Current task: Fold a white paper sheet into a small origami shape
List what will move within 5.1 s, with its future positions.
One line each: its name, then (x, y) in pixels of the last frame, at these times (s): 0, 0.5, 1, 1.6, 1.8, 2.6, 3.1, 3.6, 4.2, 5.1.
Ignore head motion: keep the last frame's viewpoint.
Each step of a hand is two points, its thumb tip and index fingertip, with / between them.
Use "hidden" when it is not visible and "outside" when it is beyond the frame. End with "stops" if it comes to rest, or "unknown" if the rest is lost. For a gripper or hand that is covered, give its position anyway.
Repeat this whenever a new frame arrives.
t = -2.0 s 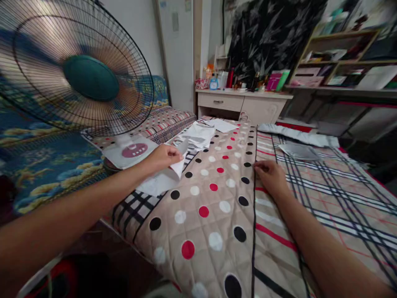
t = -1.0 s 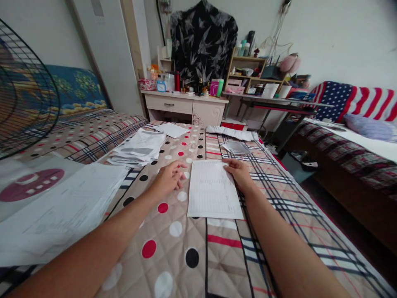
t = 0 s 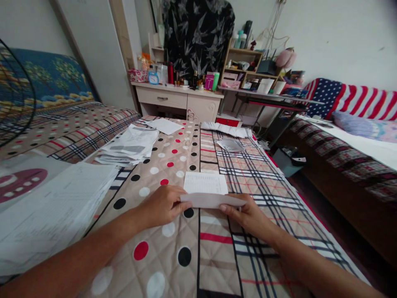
white paper sheet: (207, 190) (206, 186) (204, 189) (204, 189) (205, 189) (205, 189) (206, 187) (207, 167) (201, 164) (201, 165)
left hand: (191, 203)/(187, 207) (195, 185)/(189, 188) (189, 184)/(181, 191) (190, 181)/(183, 190) (190, 180)/(182, 190) (190, 181)/(182, 188) (192, 182)/(186, 175) (196, 160)/(189, 161) (192, 156)/(188, 157) (191, 156)/(188, 157)
right hand: (220, 204)/(216, 206) (221, 180)/(224, 174) (222, 185)/(221, 185) (222, 184)/(221, 182) (222, 184)/(221, 182) (222, 185)/(225, 177) (219, 184)/(225, 175) (218, 162)/(220, 162) (217, 157)/(218, 167) (217, 158)/(216, 163)

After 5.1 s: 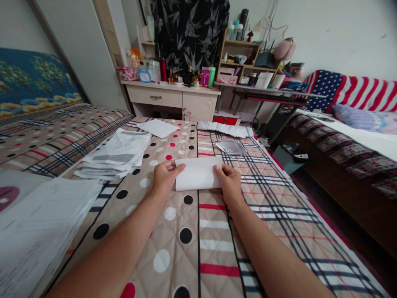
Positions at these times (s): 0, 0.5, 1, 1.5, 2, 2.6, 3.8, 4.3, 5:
white paper sheet: (198, 174) (194, 166) (197, 168) (198, 173) (199, 174) (198, 174) (196, 180) (194, 183) (200, 180)
left hand: (187, 165)/(183, 164) (179, 161)/(177, 163) (180, 162)/(177, 163) (183, 163)/(180, 164) (184, 163)/(180, 164) (184, 162)/(181, 164) (183, 168)/(178, 169) (180, 172)/(179, 163) (208, 187)/(194, 174)
right hand: (216, 165)/(215, 170) (217, 284)/(195, 237) (271, 226)/(255, 206) (216, 160)/(216, 165) (216, 163)/(217, 166) (216, 162)/(218, 167) (213, 170)/(215, 177) (212, 176)/(213, 178) (213, 175)/(214, 178)

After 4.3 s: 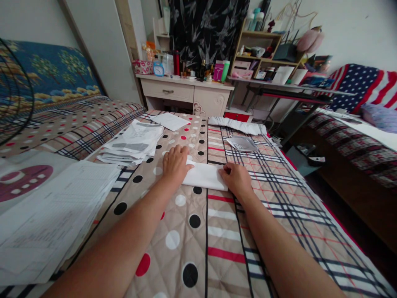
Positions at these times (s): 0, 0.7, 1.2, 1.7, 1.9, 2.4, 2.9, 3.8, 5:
white paper sheet: (203, 175) (210, 173) (208, 177) (212, 177) (205, 172) (197, 171) (199, 175) (196, 164) (208, 201)
left hand: (191, 164)/(190, 155) (217, 180)/(203, 167) (195, 173)/(202, 167) unknown
right hand: (222, 170)/(223, 172) (223, 169)/(223, 172) (218, 158)/(220, 151) (187, 164)/(198, 153) (196, 170)/(205, 157) (217, 176)/(221, 162) (204, 194)/(205, 170) (211, 161)/(207, 167) (213, 182)/(215, 186)

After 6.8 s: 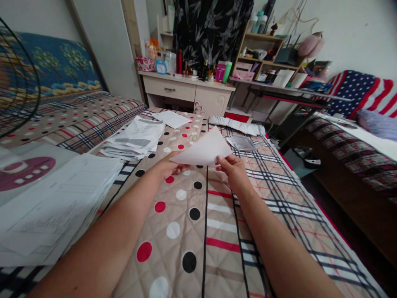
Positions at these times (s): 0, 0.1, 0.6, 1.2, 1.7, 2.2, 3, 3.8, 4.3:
white paper sheet: (203, 150) (203, 157) (197, 159) (194, 164) (201, 161) (200, 164) stops
left hand: (195, 155)/(192, 160) (192, 150)/(193, 158) (196, 158)/(193, 157) (193, 159)/(189, 149) (199, 172)/(194, 171) (193, 172)/(189, 175) (181, 183)/(183, 177) (185, 176)/(182, 177) (187, 173)/(181, 176)
right hand: (217, 158)/(217, 161) (218, 156)/(219, 161) (217, 158)/(216, 156) (204, 176)/(202, 178) (201, 173)/(204, 174) (208, 177)/(208, 178) (196, 173)/(200, 175) (198, 176)/(201, 175) (205, 178)/(209, 178)

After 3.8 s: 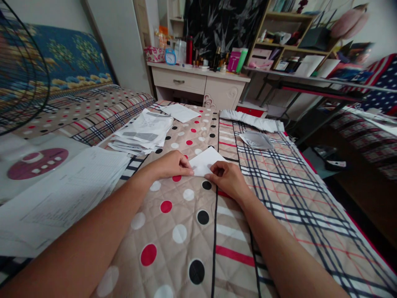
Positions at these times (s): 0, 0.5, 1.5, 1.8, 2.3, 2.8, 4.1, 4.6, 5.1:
left hand: (193, 174)/(190, 176) (195, 171)/(189, 173) (203, 173)/(190, 176) (203, 174)/(191, 176) (200, 185)/(193, 175) (194, 169)/(192, 154) (193, 172)/(208, 168) (203, 166)/(200, 168) (202, 164)/(197, 165)
right hand: (207, 175)/(210, 174) (215, 178)/(219, 178) (220, 178)/(219, 177) (220, 178)/(219, 178) (215, 175)/(222, 174) (225, 165)/(226, 159) (223, 170)/(216, 167) (222, 164)/(227, 175) (219, 164)/(223, 166)

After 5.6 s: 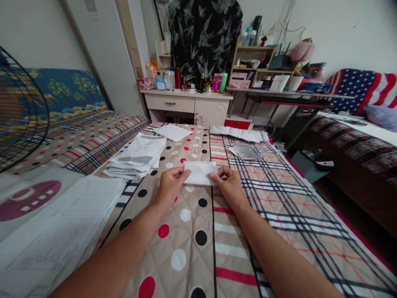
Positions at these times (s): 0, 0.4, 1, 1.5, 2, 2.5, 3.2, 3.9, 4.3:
right hand: (210, 173)/(217, 178) (211, 173)/(215, 180) (215, 171)/(217, 173) stops

